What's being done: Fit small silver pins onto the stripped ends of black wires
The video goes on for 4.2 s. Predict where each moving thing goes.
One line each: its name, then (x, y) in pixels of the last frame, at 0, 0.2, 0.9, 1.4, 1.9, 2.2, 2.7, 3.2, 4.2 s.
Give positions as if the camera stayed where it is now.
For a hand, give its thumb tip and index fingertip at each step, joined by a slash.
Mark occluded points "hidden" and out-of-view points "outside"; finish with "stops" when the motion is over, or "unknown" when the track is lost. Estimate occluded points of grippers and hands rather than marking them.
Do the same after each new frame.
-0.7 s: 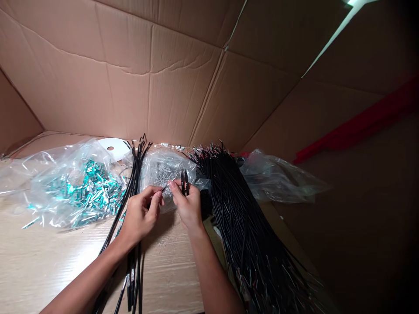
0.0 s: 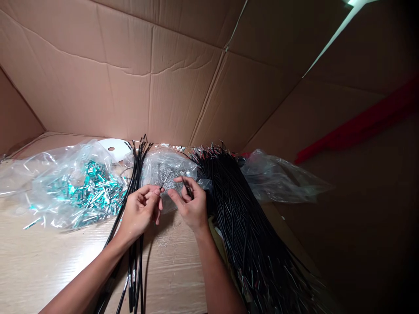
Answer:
small black snips: (188, 188) (179, 190) (179, 191) (178, 194) (185, 188) (177, 190) (186, 188) (177, 190) (177, 194)
black wire: (141, 253) (140, 254) (137, 253) (141, 255) (143, 254) (145, 255) (152, 256) (140, 256) (141, 257)
left hand: (163, 189)/(164, 193) (164, 193)/(165, 196) (160, 185)/(163, 193) (166, 193)/(162, 202) (164, 188)/(165, 193) (165, 187)/(167, 195) (165, 186)/(166, 196) (164, 188)/(166, 200) (165, 200)/(163, 204)
right hand: (169, 190)/(173, 183) (167, 188)/(167, 185) (174, 191)/(173, 191) (168, 190)/(168, 200) (178, 186)/(178, 192) (170, 190)/(170, 192) (178, 184)/(177, 195) (169, 190)/(170, 192) (169, 190)/(171, 200)

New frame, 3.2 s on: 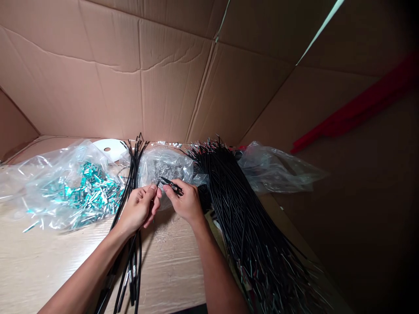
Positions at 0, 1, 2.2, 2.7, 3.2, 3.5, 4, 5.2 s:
small black snips: (173, 186) (173, 190) (171, 189) (181, 185) (177, 188) (174, 190) (177, 191) (177, 186)
left hand: (159, 185)/(162, 197) (161, 196)/(159, 200) (158, 187)/(159, 201) (158, 189)/(161, 203) (159, 193)/(160, 203) (157, 196)/(157, 188) (158, 190)/(160, 203) (158, 196)/(161, 196)
right hand: (165, 186)/(166, 189) (165, 186)/(168, 196) (163, 187)/(165, 195) (172, 179)/(168, 189) unknown

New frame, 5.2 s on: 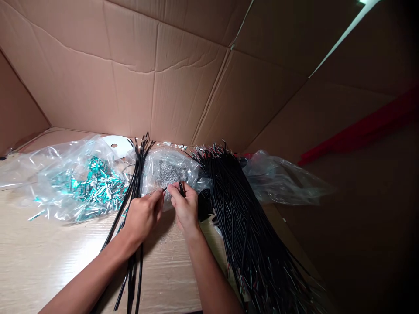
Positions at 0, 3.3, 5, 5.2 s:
small black snips: (182, 188) (170, 187) hidden (170, 188)
left hand: (162, 197)/(164, 197) (154, 187)/(160, 200) (154, 195)/(155, 204) (151, 190)/(150, 202)
right hand: (168, 184)/(172, 189) (165, 186)/(161, 190) unknown

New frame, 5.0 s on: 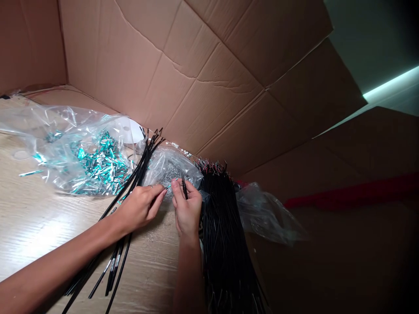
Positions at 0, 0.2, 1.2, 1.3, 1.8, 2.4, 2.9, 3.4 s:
small black snips: hidden (183, 192) (214, 182) (196, 187) (223, 181) (181, 176) (189, 192) (197, 229)
black wire: (128, 244) (129, 243) (129, 242) (127, 242) (128, 242) (128, 244) (129, 248) (139, 247)
left hand: (164, 194)/(162, 202) (164, 188)/(159, 199) (165, 184)/(164, 198) (165, 183)/(164, 198) (167, 187)/(167, 196) (162, 183)/(156, 192) (169, 193)/(162, 203) (176, 193)/(175, 200)

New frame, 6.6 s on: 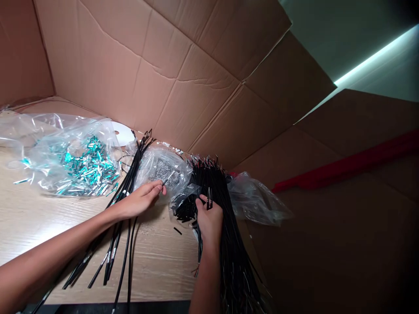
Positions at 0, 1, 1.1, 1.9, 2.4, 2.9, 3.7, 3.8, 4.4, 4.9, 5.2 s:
small black snips: (209, 199) (182, 183) (179, 181) (181, 184) (180, 183) (183, 183) (180, 189) stops
left hand: (164, 186)/(165, 197) (161, 184)/(159, 194) (162, 186)/(158, 197) (163, 191)/(161, 200) (160, 200)/(157, 204) (164, 191)/(160, 201) (164, 185)/(161, 196) (164, 189)/(159, 200) (160, 182)/(160, 191) (160, 190)/(157, 198) (161, 183)/(161, 191)

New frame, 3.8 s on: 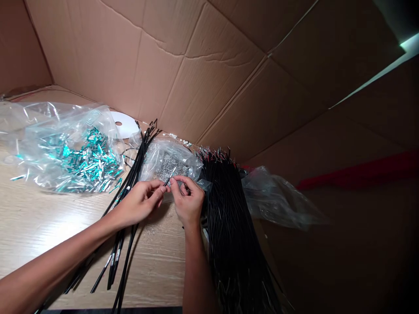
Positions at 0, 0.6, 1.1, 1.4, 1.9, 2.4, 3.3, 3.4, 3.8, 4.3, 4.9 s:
black wire: (131, 241) (127, 239) (127, 242) (130, 241) (133, 242) (136, 242) (139, 241) stops
left hand: (170, 188)/(165, 200) (165, 179)/(165, 189) (166, 189)/(162, 198) (166, 180)/(166, 189) (170, 179)/(168, 189) (164, 177)/(165, 187) (167, 179)/(167, 190) (168, 179)/(169, 189) (166, 182)/(167, 191) (166, 183)/(167, 193) (170, 186)/(168, 192)
right hand: (172, 180)/(171, 179) (177, 184)/(175, 182) (171, 182)/(172, 193) (177, 182)/(176, 187) (173, 181)/(171, 189) (171, 183)/(171, 184) (174, 180)/(172, 186) (176, 180)/(174, 184) (171, 182)/(170, 182) (176, 181)/(172, 186) (176, 180)/(173, 185)

